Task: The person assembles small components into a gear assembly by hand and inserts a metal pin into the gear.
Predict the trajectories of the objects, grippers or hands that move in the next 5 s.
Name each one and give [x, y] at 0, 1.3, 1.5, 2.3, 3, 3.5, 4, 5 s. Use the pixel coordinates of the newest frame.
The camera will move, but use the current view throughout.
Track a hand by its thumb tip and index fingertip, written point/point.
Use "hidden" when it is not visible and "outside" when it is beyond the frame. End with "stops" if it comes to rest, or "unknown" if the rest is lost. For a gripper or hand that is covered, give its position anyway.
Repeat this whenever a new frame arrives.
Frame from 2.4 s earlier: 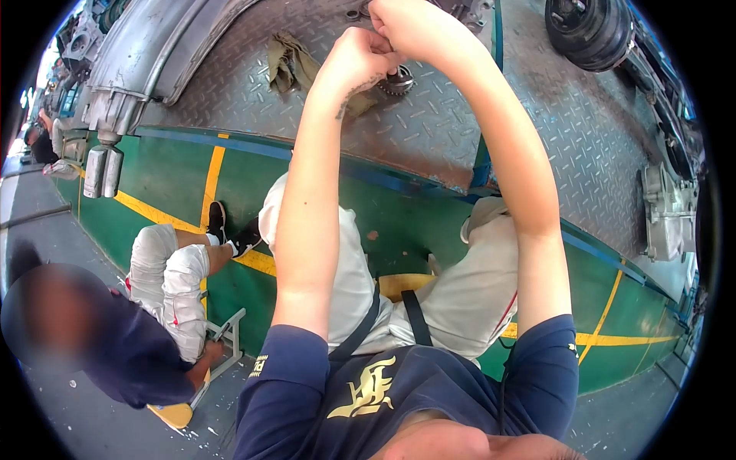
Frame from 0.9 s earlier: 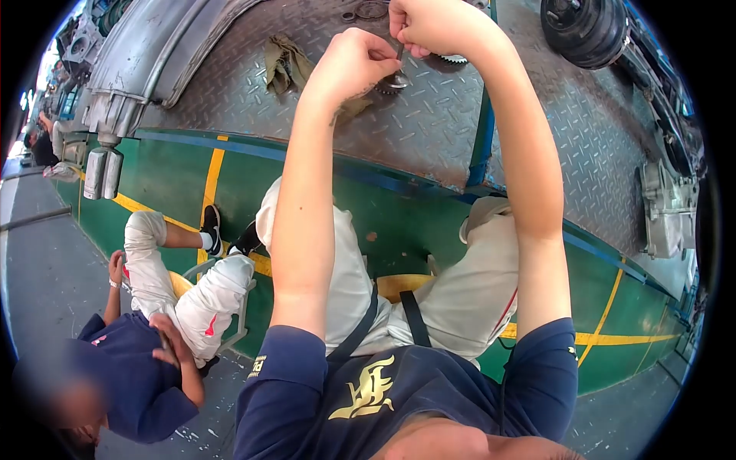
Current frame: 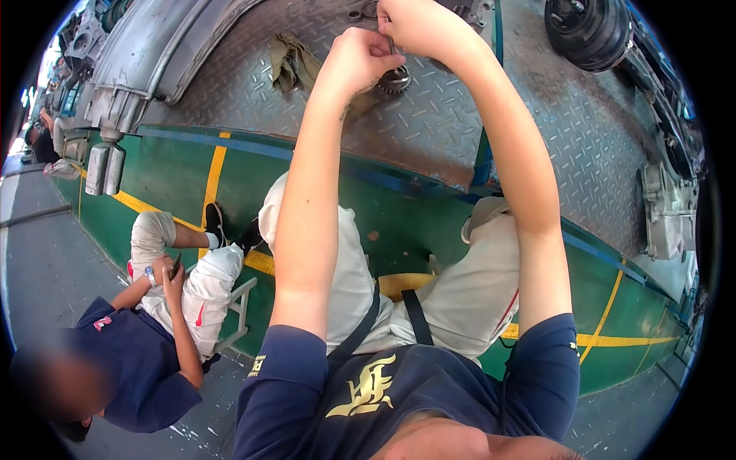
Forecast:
left hand: [400, 64]/[385, 60] [395, 60]/[390, 57] [401, 60]/[394, 56] [395, 54]/[385, 55] [376, 60]/[366, 61] [395, 59]/[382, 54] [395, 61]/[390, 57] [390, 64]/[376, 59]
right hand: [388, 29]/[394, 32] [412, 35]/[408, 37] [420, 36]/[418, 40] [389, 24]/[392, 24] [362, 43]/[364, 39] [389, 46]/[386, 43] [423, 38]/[419, 39] [376, 49]/[380, 45]

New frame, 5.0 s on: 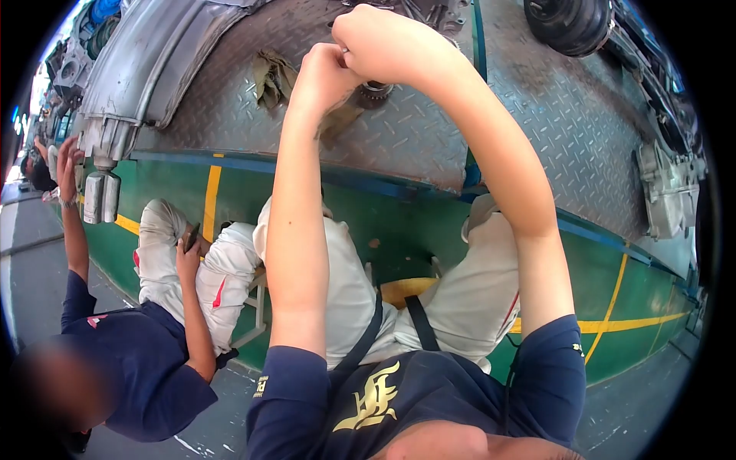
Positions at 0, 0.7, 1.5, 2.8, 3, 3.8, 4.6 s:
left hand: [370, 72]/[356, 67] [377, 76]/[369, 67] [370, 71]/[363, 65] [375, 71]/[363, 69] [376, 70]/[365, 70] [368, 75]/[356, 71] [375, 70]/[373, 67]
right hand: [353, 58]/[358, 53] [383, 53]/[386, 50] [375, 32]/[368, 34] [380, 43]/[378, 42] [393, 41]/[392, 48] [354, 58]/[358, 55] [379, 60]/[380, 48]

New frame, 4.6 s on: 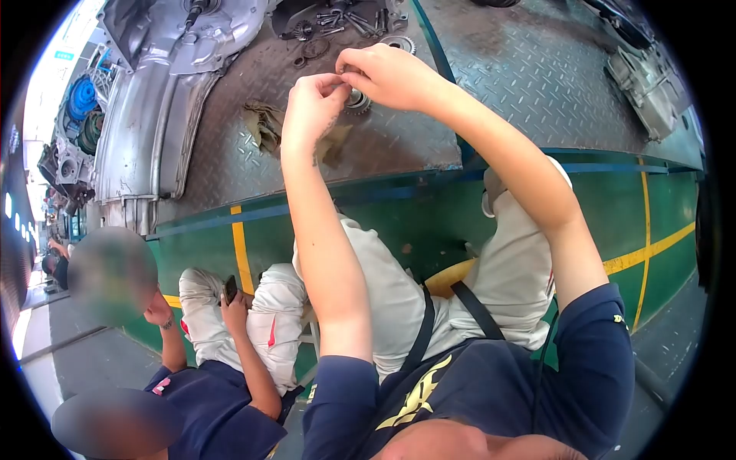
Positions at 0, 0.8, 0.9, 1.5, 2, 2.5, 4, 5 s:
long thin metal pin: [344, 80] [361, 89] [343, 74] [345, 76] [324, 73] hidden [343, 86] [340, 81]
left hand: [348, 88]/[345, 86] [355, 84]/[345, 88] [353, 87]/[344, 89] [350, 91]/[343, 93] [332, 87]/[323, 90] [344, 102]/[337, 103] [356, 91]/[347, 98] [356, 87]/[342, 98]
right hand: [347, 78]/[344, 67] [480, 203]/[476, 200] [481, 217]/[481, 214] [487, 232]/[484, 218] [481, 253]/[475, 232] [478, 246]/[477, 227] [503, 246]/[495, 237] [496, 254]/[497, 239]

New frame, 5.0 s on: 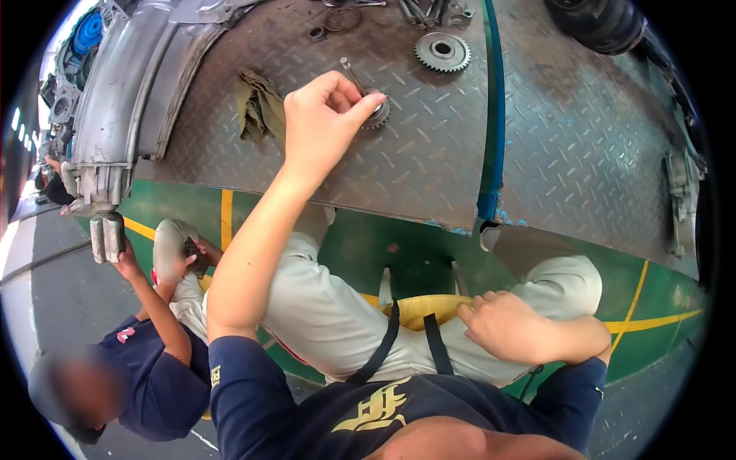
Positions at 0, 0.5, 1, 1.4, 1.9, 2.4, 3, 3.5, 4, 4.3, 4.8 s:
long thin metal pin: [355, 80] [352, 76] [339, 80] [351, 103] [370, 73] [343, 91] [366, 73] [342, 80] [382, 68] [351, 66] [341, 102]
left hand: [374, 94]/[352, 105] [357, 82]/[357, 77] [346, 86]/[348, 79] [357, 105]/[356, 98] [375, 85]/[365, 82] [354, 94]/[352, 88] [372, 83]/[358, 86] [353, 76]/[362, 86] [387, 76]/[365, 88] [361, 57]/[359, 76] [355, 97]/[361, 93]
right hand: [470, 334]/[478, 318] [470, 336]/[476, 318] [472, 334]/[479, 317] [472, 331]/[479, 313] [471, 332]/[477, 312] [469, 330]/[474, 309] [438, 307]/[425, 290] [438, 247]/[426, 241] [453, 261]/[440, 260] [469, 264]/[457, 264] [482, 260]/[470, 260]

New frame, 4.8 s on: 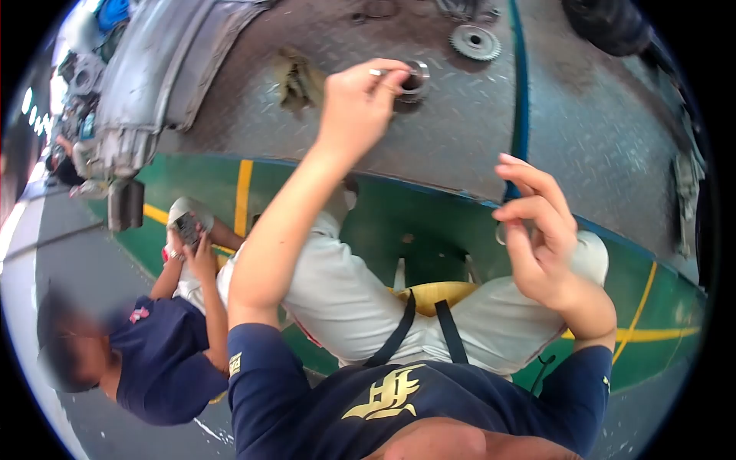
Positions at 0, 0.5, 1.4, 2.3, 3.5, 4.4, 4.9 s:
long thin metal pin: [388, 74] [420, 37] [387, 71] [384, 40] [411, 37] [456, 78] [398, 65]
left hand: [402, 70]/[406, 68] [426, 48]/[410, 63] [399, 75]/[398, 65] [399, 51]/[403, 58] [416, 39]/[408, 39] [460, 82]/[452, 73] [388, 38]/[387, 47]
right hand: [516, 221]/[507, 218] [497, 221]/[484, 222] [507, 222]/[495, 222] [491, 224]/[481, 222] [498, 233]/[487, 227] [512, 228]/[503, 224] [523, 234]/[515, 227]

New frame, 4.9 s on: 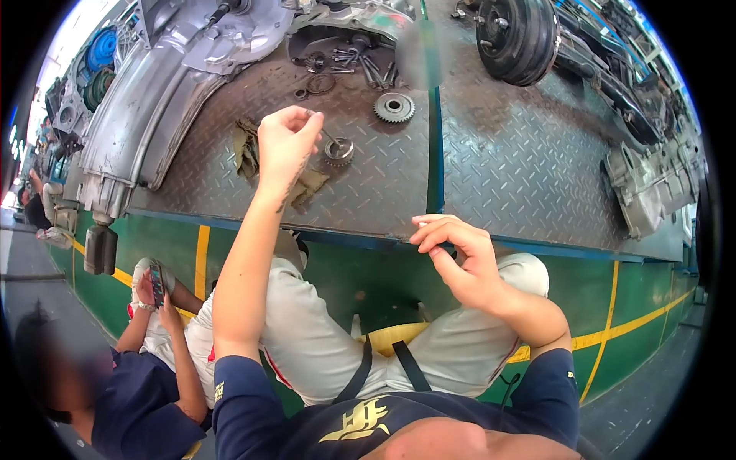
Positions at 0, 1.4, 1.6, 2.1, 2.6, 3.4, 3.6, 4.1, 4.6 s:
long thin metal pin: [329, 136] [353, 154] [364, 137] [326, 140] [346, 132] [348, 156] [370, 131] [329, 142] [333, 135]
left hand: [321, 115]/[320, 122] [354, 157]/[353, 150] [366, 140]/[363, 133] [317, 132]/[310, 134] [353, 127]/[345, 127] [352, 156]/[348, 150] [374, 130]/[368, 125] [317, 142]/[316, 138] [327, 108]/[323, 109]
right hand: [437, 254]/[428, 249] [427, 253]/[419, 250] [428, 252]/[420, 250] [432, 253]/[424, 251] [430, 251]/[420, 250] [423, 252]/[414, 250] [421, 250]/[412, 248] [435, 255]/[427, 252] [444, 254]/[434, 249]

